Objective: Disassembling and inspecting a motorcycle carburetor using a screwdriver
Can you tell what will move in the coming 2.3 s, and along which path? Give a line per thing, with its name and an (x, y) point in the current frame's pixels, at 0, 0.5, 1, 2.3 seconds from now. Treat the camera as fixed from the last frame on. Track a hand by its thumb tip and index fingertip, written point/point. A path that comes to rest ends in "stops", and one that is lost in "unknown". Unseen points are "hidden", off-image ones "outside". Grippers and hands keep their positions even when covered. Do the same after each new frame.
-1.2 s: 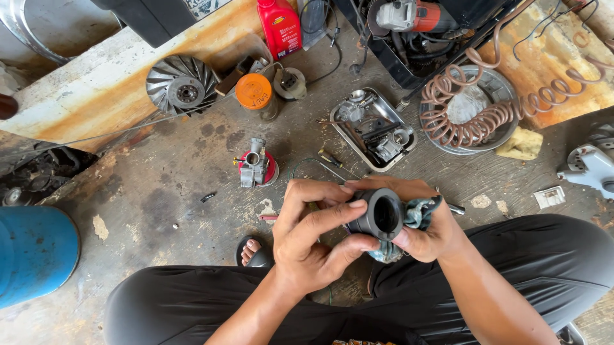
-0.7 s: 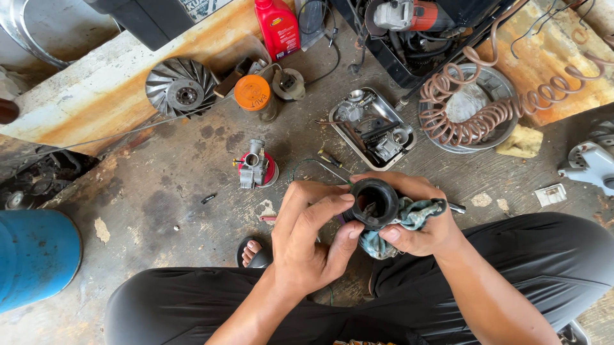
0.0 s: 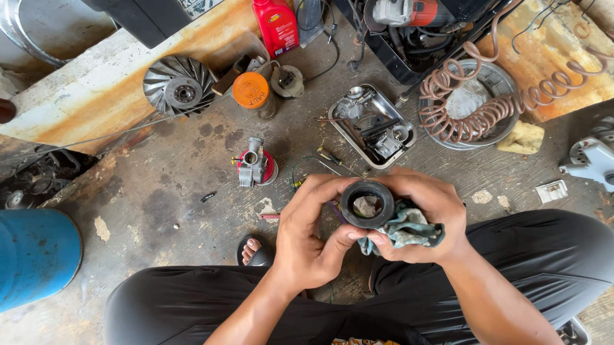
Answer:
black rubber intake boot: (366, 204) (365, 213) (370, 221) (360, 213)
blue-green stained rag: (407, 229) (404, 244) (412, 252) (413, 226)
left hand: (367, 227)/(355, 182) (359, 224)/(357, 195) (365, 232)/(358, 206) (378, 239)/(350, 193)
right hand: (367, 231)/(374, 188) (364, 235)/(376, 201) (370, 239)/(376, 211) (373, 239)/(365, 195)

